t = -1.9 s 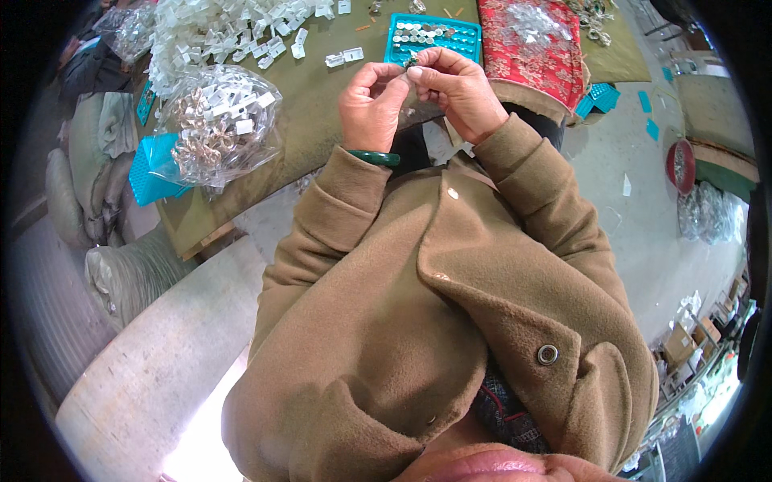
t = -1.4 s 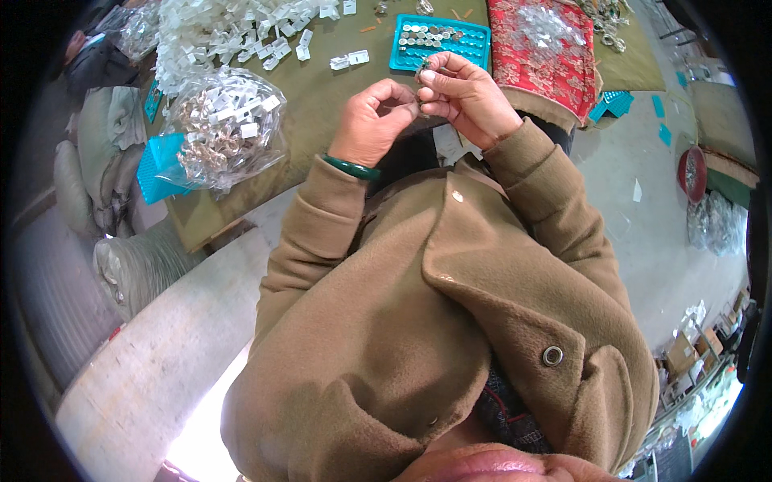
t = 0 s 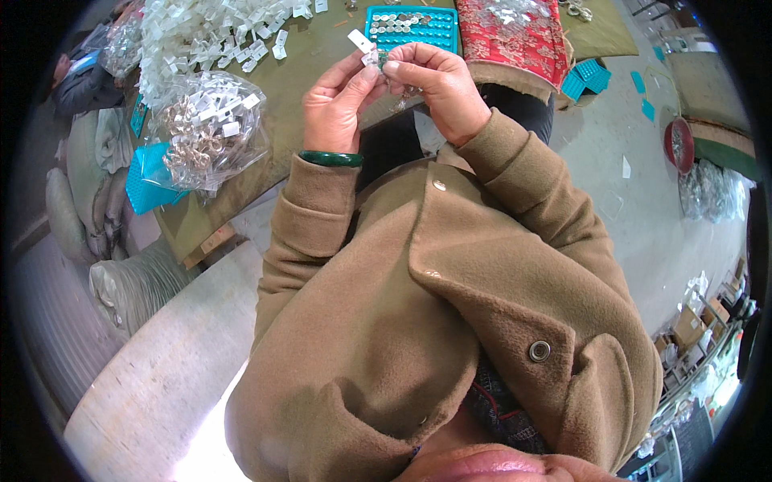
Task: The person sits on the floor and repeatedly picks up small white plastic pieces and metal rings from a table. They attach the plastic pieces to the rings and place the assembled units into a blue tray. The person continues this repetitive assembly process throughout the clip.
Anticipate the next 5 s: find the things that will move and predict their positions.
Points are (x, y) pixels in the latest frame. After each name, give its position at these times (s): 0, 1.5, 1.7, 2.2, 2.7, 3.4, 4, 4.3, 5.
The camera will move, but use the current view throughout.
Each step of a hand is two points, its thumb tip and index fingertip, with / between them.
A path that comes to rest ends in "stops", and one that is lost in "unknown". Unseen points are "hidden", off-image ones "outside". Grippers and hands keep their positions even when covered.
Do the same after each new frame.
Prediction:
white hinged plastic battery case: (364, 48) (357, 60) (364, 60) (376, 50) (395, 54) (386, 46) (392, 43) (395, 51) (376, 51)
coiled LED wire with small circuit board: (407, 93) (412, 70) (414, 65) (407, 71) (431, 82) (424, 68) (419, 80) (415, 79) (408, 77)
left hand: (367, 70)/(366, 50) (343, 62)/(361, 54) (344, 64)/(364, 55) (373, 60)/(380, 57) (397, 65)/(402, 59) (386, 57)/(396, 53) (389, 58)/(398, 49) (394, 70)/(398, 59) (371, 60)/(379, 60)
right hand: (390, 67)/(387, 65) (386, 71)/(390, 62) (393, 69)/(396, 56) (443, 25)/(444, 19) (429, 26)/(429, 21) (427, 26)/(425, 22) (410, 48)/(416, 39) (406, 65)/(407, 58) (411, 32)/(407, 27)

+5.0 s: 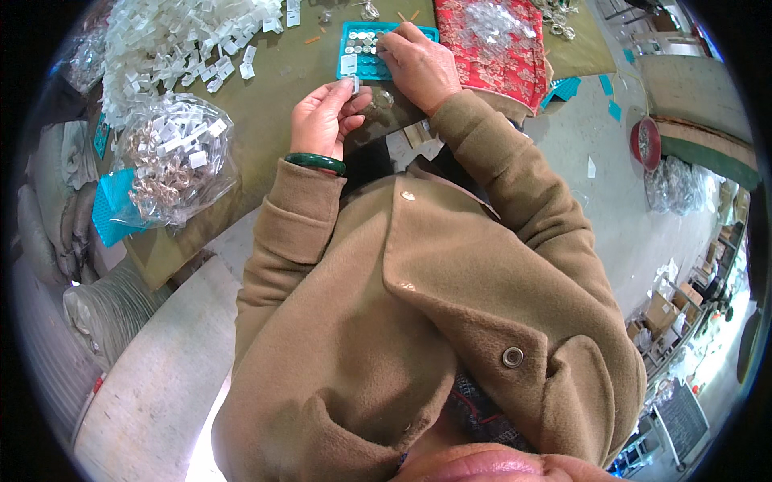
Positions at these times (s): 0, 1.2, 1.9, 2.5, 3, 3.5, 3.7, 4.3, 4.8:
white hinged plastic battery case: (350, 72) (381, 75) (400, 91) (402, 92) (425, 94) (424, 86) (428, 85) (421, 82) (407, 86)
coiled LED wire with small circuit board: (382, 100) hidden (421, 126) (408, 118) (429, 129) (419, 133) (416, 132) (411, 135) (404, 136)
left hand: (344, 82)/(352, 81) (373, 97)/(373, 78) (379, 96)/(390, 92) (378, 79)/(400, 92) (417, 98)/(430, 89) (418, 85)/(428, 85) (417, 81)/(437, 84) (397, 75)/(421, 80) (395, 81)/(412, 83)
right hand: (387, 50)/(383, 45) (383, 86)/(389, 54) (405, 80)/(384, 79) (406, 101)/(398, 80) (480, 59)/(478, 47) (471, 51)/(475, 48) (478, 56)/(477, 49) (442, 73)/(435, 69) (421, 86)/(417, 84)

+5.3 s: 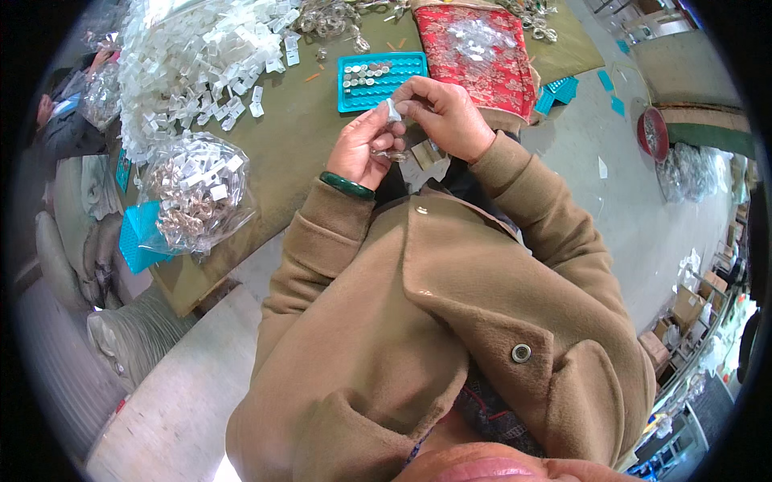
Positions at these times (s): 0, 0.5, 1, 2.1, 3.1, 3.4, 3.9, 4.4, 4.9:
white hinged plastic battery case: (393, 111) (336, 113) (296, 127) (309, 136) hidden hidden hidden hidden hidden
white hinged plastic battery case: (257, 101) (257, 101) (257, 101) (257, 101) (269, 98) (331, 101) (340, 99) (341, 102) (354, 101)
coiled LED wire with small circuit board: (391, 154) (361, 149) (328, 128) (341, 167) (295, 148) (314, 154) (355, 167) (346, 167) (354, 177)
coiled LED wire with small circuit board: hidden hidden hidden (345, 120) (370, 138) (365, 148) (380, 151) (378, 152) (388, 149)
left hand: (379, 104)/(394, 112) (328, 97)/(345, 97) (289, 99)/(293, 89) (336, 116)/(334, 112) (276, 102)/(272, 106) (333, 112)/(335, 102) (337, 117)/(335, 100) (337, 114)/(331, 94) (350, 112)/(352, 104)
right hand: (403, 107)/(401, 103) (335, 51)/(331, 45) (320, 47)/(313, 35) (343, 105)/(342, 99) (346, 110)/(348, 109) (346, 111)/(344, 108) (359, 108)/(357, 108) (355, 114)/(351, 113) (364, 119)/(360, 119)

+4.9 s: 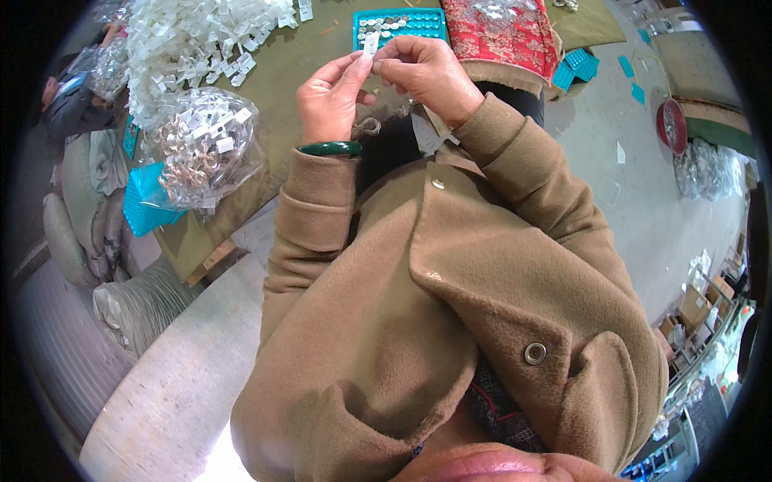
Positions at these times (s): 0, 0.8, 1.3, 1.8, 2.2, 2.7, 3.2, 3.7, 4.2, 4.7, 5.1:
white hinged plastic battery case: hidden hidden (339, 99) (340, 106) (340, 101) (345, 96) (344, 95) (352, 97) (360, 100) stops
white hinged plastic battery case: (369, 49) (367, 62) (343, 57) (347, 62) (334, 62) (340, 53) (338, 52) (354, 50) (364, 55) (360, 53) (358, 51)
coiled LED wire with small circuit board: (404, 99) (425, 91) (421, 76) (384, 96) (375, 89) (379, 89) (377, 89) (378, 88) (389, 93) (399, 87) (395, 84)
left hand: (364, 59)/(366, 54) (368, 63)/(374, 57) (339, 60)/(352, 53) (337, 68)/(351, 66) (338, 71)/(347, 65) (343, 70)/(353, 61) (343, 68)/(349, 60) (362, 68)/(359, 54) (363, 68)/(368, 63) stops
right hand: (379, 67)/(375, 68) (404, 62)/(391, 54) (393, 71)/(395, 65) (393, 69)/(394, 56) (365, 41)/(367, 34) (366, 35)/(364, 29) (376, 42)/(378, 36) (362, 59)/(369, 48) (383, 70)/(376, 63) (392, 38)/(391, 33) (392, 35)/(389, 25)

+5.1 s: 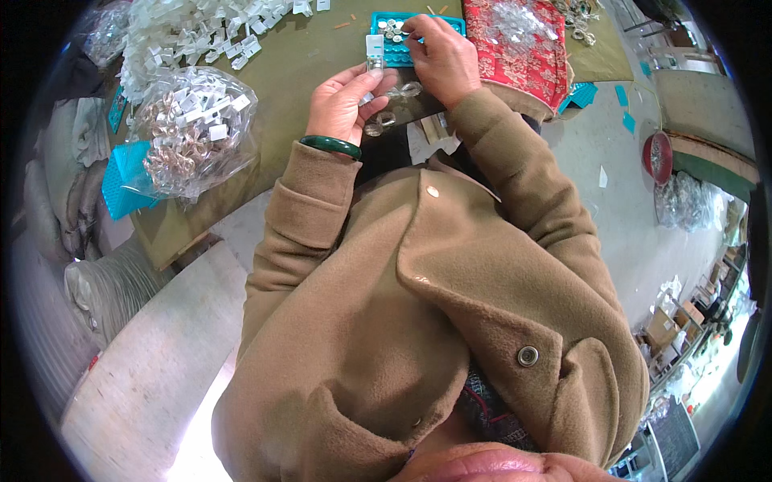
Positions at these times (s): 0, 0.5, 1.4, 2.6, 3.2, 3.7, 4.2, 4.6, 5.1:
white hinged plastic battery case: (365, 99) (374, 102) (390, 108) (412, 120) (411, 114) (410, 110) (410, 109) (405, 110) (413, 109)
white hinged plastic battery case: (375, 53) (399, 61) (410, 56) (433, 97) (440, 79) (434, 76) (434, 70) (429, 73) (437, 74)
coiled LED wire with small circuit board: (379, 124) (391, 129) (400, 136) (424, 153) (421, 145) (418, 139) (422, 140) stops
coiled LED wire with small circuit board: (405, 92) hidden hidden (434, 147) (423, 134) (429, 137) (430, 135) (422, 135) (436, 134)
left hand: (374, 70)/(380, 63) (396, 77)/(397, 69) (392, 75)/(403, 68) (416, 81)/(430, 83) (435, 77)/(448, 80) (419, 68)/(441, 73) (415, 65)/(435, 63) (411, 67)/(430, 73) (418, 67)/(437, 72)
right hand: (410, 40)/(409, 30) (412, 68)/(413, 62) (405, 60)/(396, 71) (436, 107)/(432, 80) (485, 40)/(486, 37) (508, 40)/(509, 30) (468, 53)/(458, 48) (490, 61)/(498, 60) (509, 54)/(505, 50)

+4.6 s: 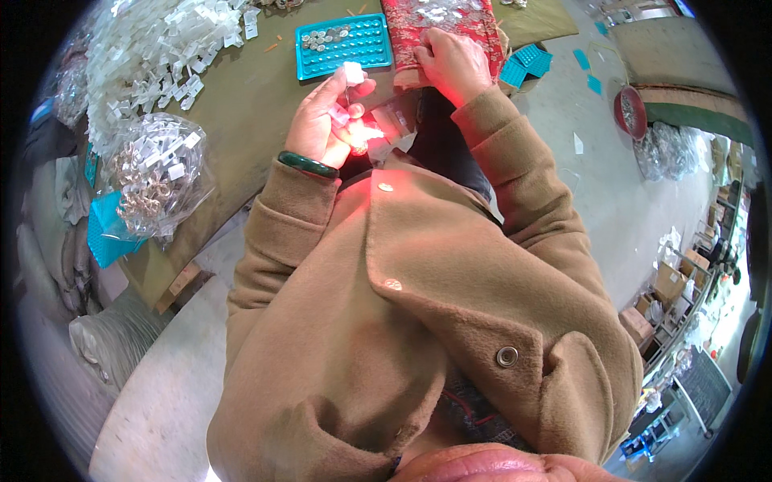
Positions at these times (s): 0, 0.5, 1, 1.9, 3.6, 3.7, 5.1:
white hinged plastic battery case: (338, 114) (346, 111) (351, 110) (353, 107) hidden hidden hidden
white hinged plastic battery case: (353, 74) (363, 72) (369, 73) (369, 69) hidden hidden hidden
coiled LED wire with small circuit board: (359, 135) (374, 130) (372, 131) (377, 119) hidden hidden hidden
left hand: (334, 72)/(355, 73) (342, 70)/(364, 70) (351, 70)/(369, 72) (354, 62)/(368, 67) (138, 153)/(135, 146) (134, 153)/(133, 148) (309, 78)/(306, 73)
right hand: (420, 47)/(429, 44) (436, 35)/(432, 33) (445, 27)/(438, 25) (381, 61)/(381, 58) outside outside (317, 66)/(319, 61)

